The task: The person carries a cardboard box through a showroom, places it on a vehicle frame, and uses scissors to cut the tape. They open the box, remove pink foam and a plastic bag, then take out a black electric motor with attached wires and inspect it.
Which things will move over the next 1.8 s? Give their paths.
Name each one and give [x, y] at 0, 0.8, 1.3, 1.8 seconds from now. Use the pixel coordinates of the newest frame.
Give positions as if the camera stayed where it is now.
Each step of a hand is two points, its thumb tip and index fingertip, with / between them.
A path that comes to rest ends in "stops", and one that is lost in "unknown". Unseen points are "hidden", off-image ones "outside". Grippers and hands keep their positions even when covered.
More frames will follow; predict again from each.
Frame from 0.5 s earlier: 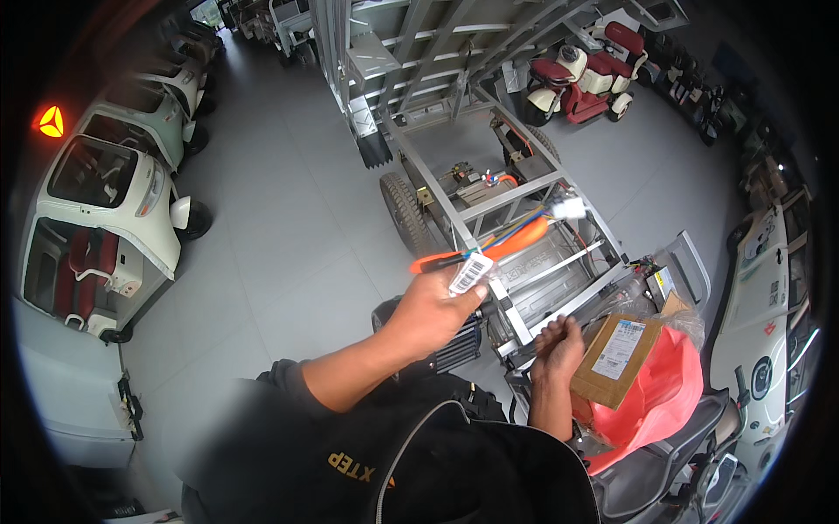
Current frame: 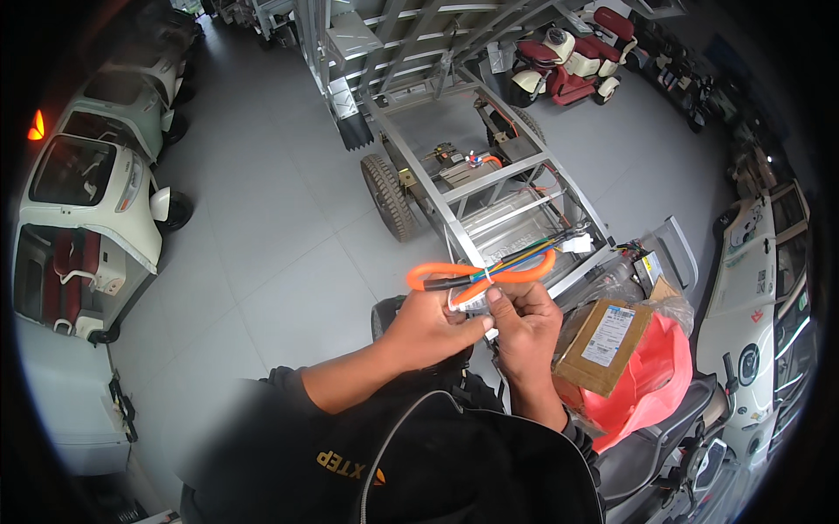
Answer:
orange cable bundle with white connector and barcode tag: [485, 274] [473, 245] [438, 256] [427, 260]
left hand: [487, 304]/[489, 283] [444, 256]/[456, 291] [418, 271]/[413, 296] [417, 268]/[422, 301]
right hand: [494, 289]/[495, 288] [507, 311]/[511, 307] [694, 273]/[698, 269] [656, 316]/[658, 326]

